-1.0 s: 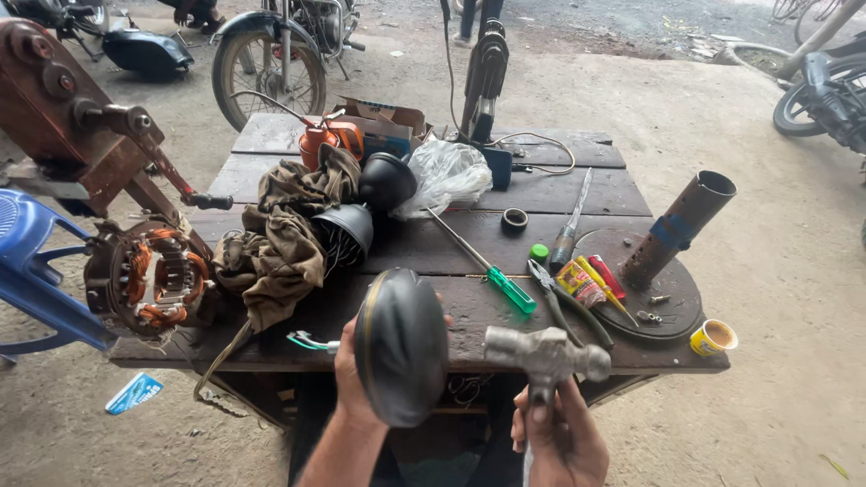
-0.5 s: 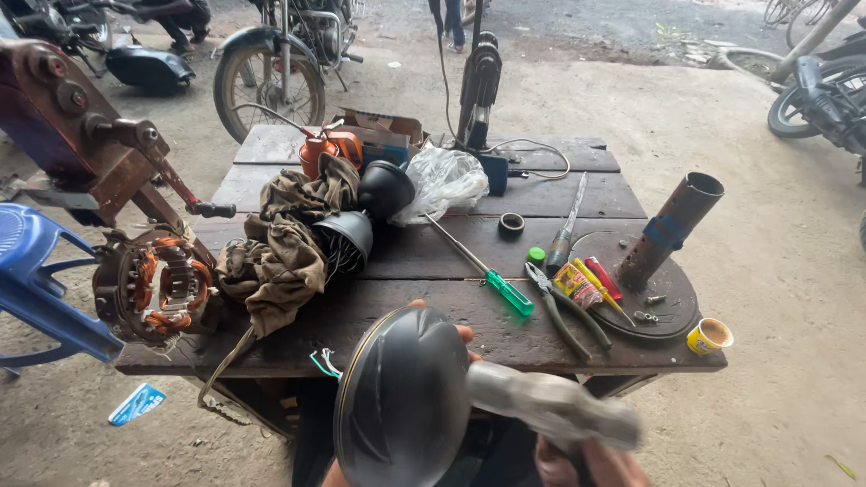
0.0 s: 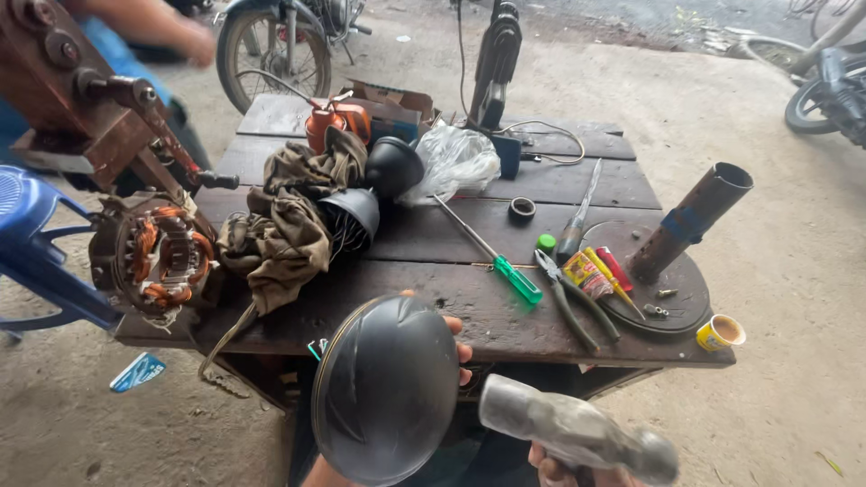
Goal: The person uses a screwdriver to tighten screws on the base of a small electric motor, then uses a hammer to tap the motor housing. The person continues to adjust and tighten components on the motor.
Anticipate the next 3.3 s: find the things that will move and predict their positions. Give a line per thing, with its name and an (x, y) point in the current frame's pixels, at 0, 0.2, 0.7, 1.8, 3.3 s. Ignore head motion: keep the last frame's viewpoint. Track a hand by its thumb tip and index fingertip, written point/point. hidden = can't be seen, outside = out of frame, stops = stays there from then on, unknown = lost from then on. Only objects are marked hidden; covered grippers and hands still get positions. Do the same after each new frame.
black round motor housing: (386, 390) (379, 384) (381, 321) (391, 312) (396, 314)
steel ball-peen hammer: (575, 436) (507, 410) (550, 330) (531, 304) (531, 304)
green-handled screwdriver: (492, 256) (492, 256) (492, 256) (492, 256) (548, 224)
left hand: (391, 336)/(416, 295) (380, 340)/(406, 298) (382, 282)/(389, 258) (386, 320)/(359, 239) (408, 309)/(401, 280)
right hand: (538, 438)/(561, 400) (511, 424)/(529, 386) (502, 313)/(493, 286) (478, 313)/(484, 305) (589, 222)/(616, 207)

